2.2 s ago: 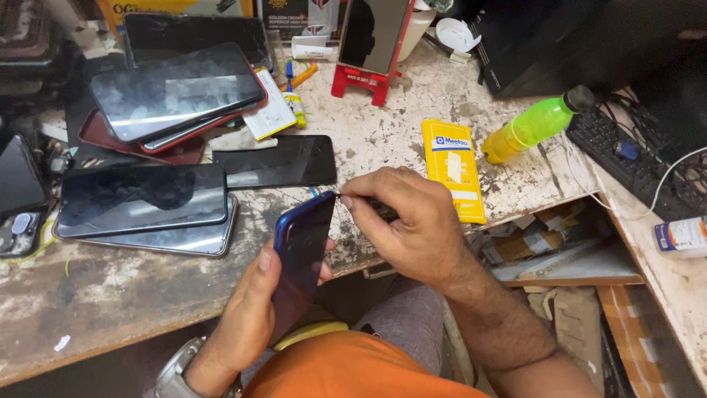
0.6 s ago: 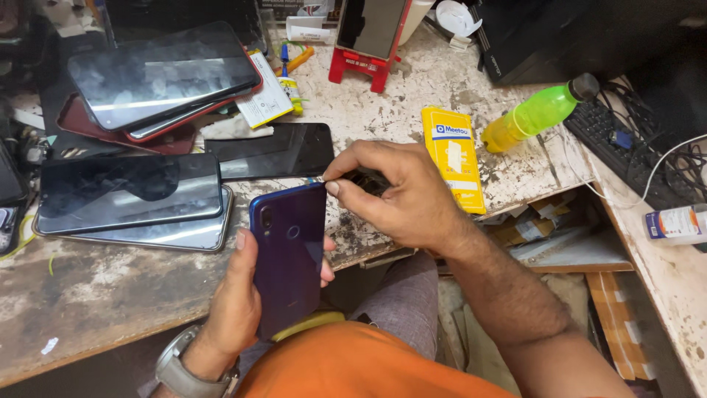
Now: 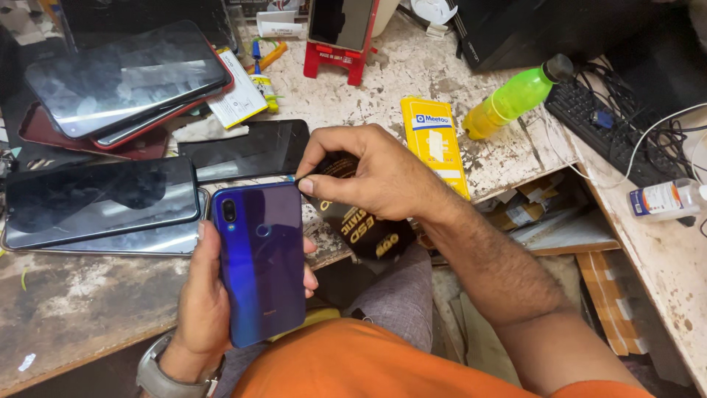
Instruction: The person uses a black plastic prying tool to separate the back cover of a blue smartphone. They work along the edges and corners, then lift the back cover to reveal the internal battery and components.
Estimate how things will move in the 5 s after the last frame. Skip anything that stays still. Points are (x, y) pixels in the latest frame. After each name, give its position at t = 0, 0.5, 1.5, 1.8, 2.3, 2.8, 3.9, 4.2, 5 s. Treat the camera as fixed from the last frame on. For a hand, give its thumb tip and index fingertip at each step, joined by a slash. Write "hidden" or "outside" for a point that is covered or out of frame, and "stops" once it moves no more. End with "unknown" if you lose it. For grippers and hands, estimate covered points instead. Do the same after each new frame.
blue smartphone: (262, 263) (264, 263) (249, 254) (251, 253) (293, 280) (279, 262) (275, 252) (277, 250) (274, 258)
black plastic prying card with gold lettering: (357, 219) (364, 233) (358, 270) (372, 250) (370, 225) (355, 218) (357, 177) (358, 178) (352, 172)
left hand: (199, 222)/(289, 213) (200, 221)/(292, 216) (184, 211)/(276, 207) (188, 211)/(279, 207) (241, 233)/(320, 242) (221, 216)/(311, 225) (214, 221)/(295, 201) stops
right hand: (305, 190)/(305, 182) (306, 192)/(309, 186) (297, 231)/(302, 228) (307, 220)/(311, 208) (312, 182)/(321, 175) (329, 155)/(341, 147) (327, 177)/(325, 164) (329, 181)/(328, 167) (320, 186)/(322, 188)

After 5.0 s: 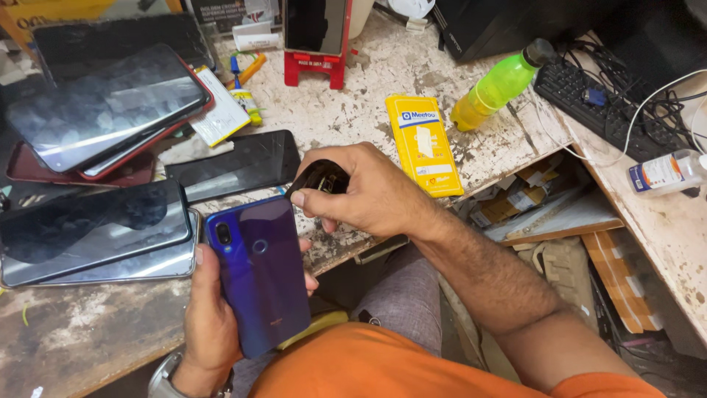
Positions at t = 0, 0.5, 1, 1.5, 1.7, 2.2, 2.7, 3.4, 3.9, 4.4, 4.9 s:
blue smartphone: (260, 275) (256, 276) (251, 271) (249, 263) (245, 266) (246, 269) (245, 268) (229, 251) (215, 232) (191, 218) (209, 220)
black plastic prying card with gold lettering: (328, 182) (325, 187) (313, 202) (341, 232) (337, 238) (347, 269) (349, 292) (353, 286) (361, 311) (363, 281) (365, 288)
left hand: (195, 245)/(276, 220) (191, 242)/(274, 223) (180, 240)/(271, 224) (177, 234)/(259, 214) (224, 235)/(252, 227) (224, 233)/(249, 228) (221, 228)/(243, 226) (180, 218)/(249, 194) (157, 196)/(233, 177) (107, 210)/(197, 169) (138, 216)/(220, 163)
right hand: (296, 200)/(300, 201) (296, 206)/(302, 207) (292, 223)/(294, 224) (294, 220)/(299, 209) (289, 226)/(292, 216) (287, 245)/(292, 234) (293, 266)/(301, 252) (307, 274)/(316, 260) (300, 315)/(299, 301) (334, 255)/(340, 251) (326, 267)/(335, 260)

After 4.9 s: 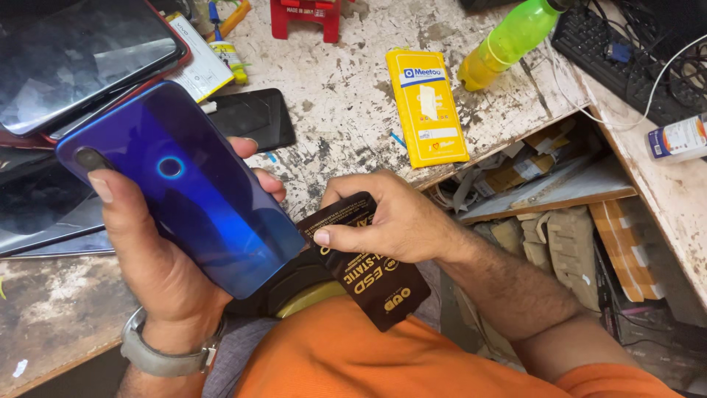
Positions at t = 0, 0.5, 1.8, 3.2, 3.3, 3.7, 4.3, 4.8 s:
blue smartphone: (184, 188) (174, 188) (255, 193) (266, 187) (264, 188) (262, 183) (264, 175) (265, 176)
black plastic prying card with gold lettering: (363, 263) (345, 287) (388, 220) (321, 300) (318, 302) (312, 315) (316, 324) (338, 308)
left hand: (88, 184)/(198, 122) (77, 191)/(183, 142) (131, 198)/(215, 168) (154, 215)/(218, 175) (154, 217)/(217, 175) (144, 220)/(211, 171) (148, 221)/(215, 172) (133, 222)/(212, 174)
right hand: (322, 240)/(332, 233) (299, 244)/(311, 244) (346, 174)/(354, 170) (286, 245)/(280, 233) (281, 246)/(278, 238) (281, 256)/(292, 256) (278, 272)/(282, 267) (295, 274)/(303, 257)

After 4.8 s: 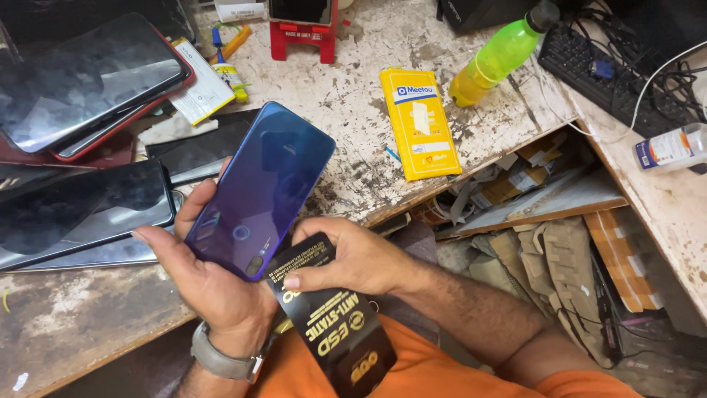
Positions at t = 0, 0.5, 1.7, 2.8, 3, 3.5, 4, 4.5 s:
blue smartphone: (261, 191) (192, 185) (207, 227) (218, 227) (220, 227) (220, 225) (228, 223) (232, 225)
black plastic prying card with gold lettering: (334, 316) (370, 173) (349, 179) stops
left hand: (138, 237)/(211, 190) (42, 234)/(129, 194) (223, 279)/(138, 169) (215, 286)/(141, 177) (216, 287)/(142, 178) (211, 286)/(148, 175) (217, 287)/(154, 175) (217, 291)/(157, 173)
right hand: (291, 284)/(299, 268) (347, 133)/(364, 90) (272, 282)/(239, 190) (287, 277)/(254, 189) (288, 277)/(251, 188) (292, 275)/(256, 185) (296, 275)/(264, 184) (304, 271)/(270, 180)

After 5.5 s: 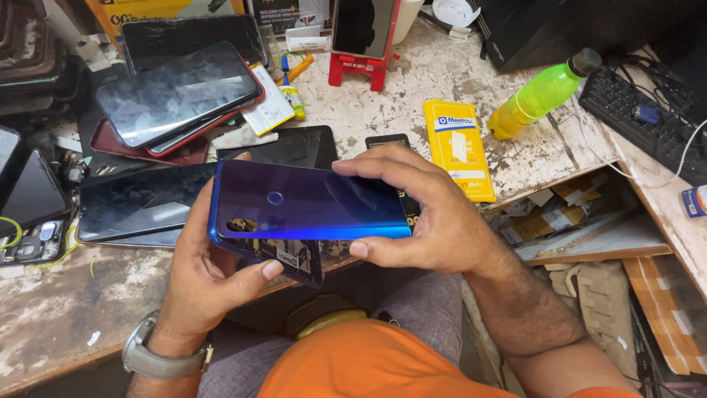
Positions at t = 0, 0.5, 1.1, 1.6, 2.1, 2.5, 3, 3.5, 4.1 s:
blue smartphone: (300, 208) (304, 207) (304, 211) (309, 208) (313, 204) (310, 201) (306, 194) (311, 195) (315, 192)
right hand: (358, 254)/(340, 175) (359, 253)/(344, 175) (359, 259)/(345, 180) (365, 253)/(348, 178) (372, 242)/(355, 169) (367, 230)/(351, 165) (363, 214)/(348, 154) (369, 212)/(352, 152) (374, 207)/(360, 149)

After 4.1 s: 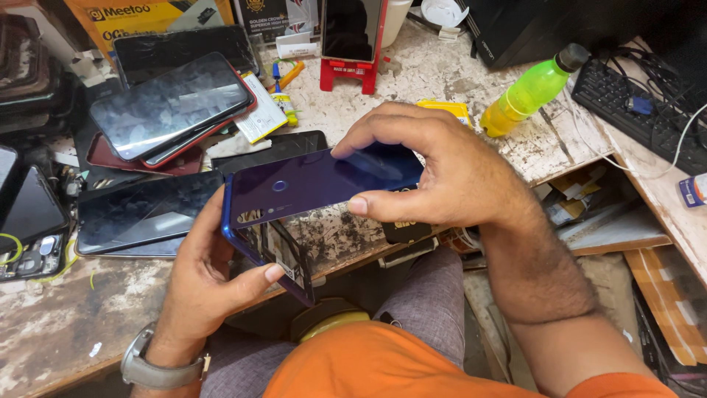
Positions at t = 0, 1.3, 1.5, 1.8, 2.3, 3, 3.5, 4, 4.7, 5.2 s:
blue smartphone: (304, 199) (273, 232) (273, 233) (273, 234) (271, 232) (274, 228) (274, 229) (279, 231) (283, 239) (284, 239)
left hand: (277, 272)/(245, 182) (281, 275)/(231, 180) (280, 277)/(232, 181) (279, 280)/(233, 183) (278, 279)/(231, 179) (276, 275)/(236, 178) (275, 275)/(238, 178) (279, 278)/(235, 180) (285, 283)/(238, 183) (286, 284)/(239, 185)
right hand: (360, 210)/(344, 155) (287, 287)/(292, 213) (283, 289)/(293, 213) (283, 289)/(294, 215) (284, 287)/(290, 212) (293, 279)/(290, 202) (293, 280)/(289, 202) (292, 282)/(297, 202) (294, 291)/(304, 209) (295, 291)/(303, 210)

